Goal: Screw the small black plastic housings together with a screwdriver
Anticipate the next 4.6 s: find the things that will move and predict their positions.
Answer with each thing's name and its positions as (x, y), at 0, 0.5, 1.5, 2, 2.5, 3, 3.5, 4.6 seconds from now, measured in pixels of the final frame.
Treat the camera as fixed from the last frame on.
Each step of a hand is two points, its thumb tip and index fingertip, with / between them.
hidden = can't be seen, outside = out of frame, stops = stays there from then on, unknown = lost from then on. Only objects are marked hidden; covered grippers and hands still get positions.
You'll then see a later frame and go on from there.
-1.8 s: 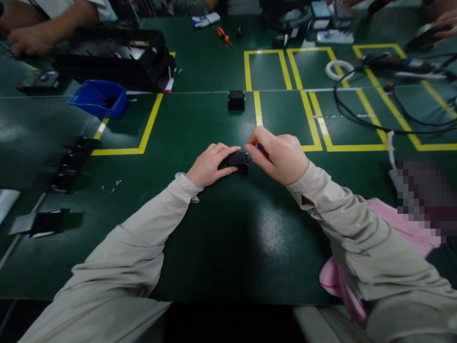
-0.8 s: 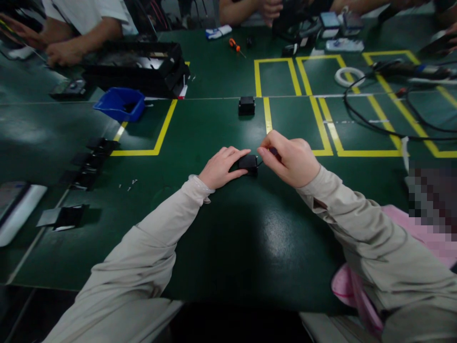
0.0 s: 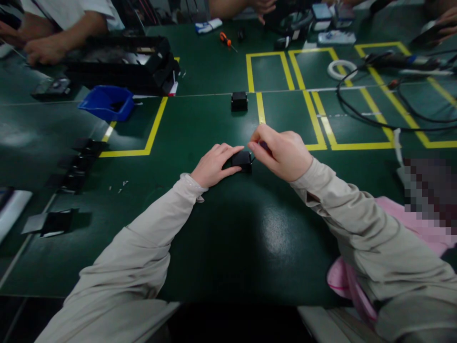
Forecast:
right hand: (252, 147)/(253, 145) (252, 146)/(252, 145) (258, 141)/(256, 139) (259, 142)/(257, 140) (260, 142)/(256, 139) (257, 144)/(255, 140) (256, 144)/(257, 141) (260, 143)/(255, 135)

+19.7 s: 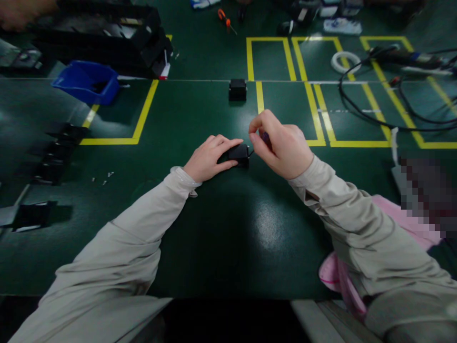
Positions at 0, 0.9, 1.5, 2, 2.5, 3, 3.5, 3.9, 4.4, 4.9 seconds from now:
right hand: (255, 137)/(251, 135) (254, 137)/(251, 134) (257, 131)/(256, 129) (260, 132)/(255, 124) (256, 136)/(255, 132) (254, 137)/(253, 133) (258, 133)/(253, 128) (259, 133)/(253, 127) (257, 135)/(253, 129) (256, 135)/(253, 131)

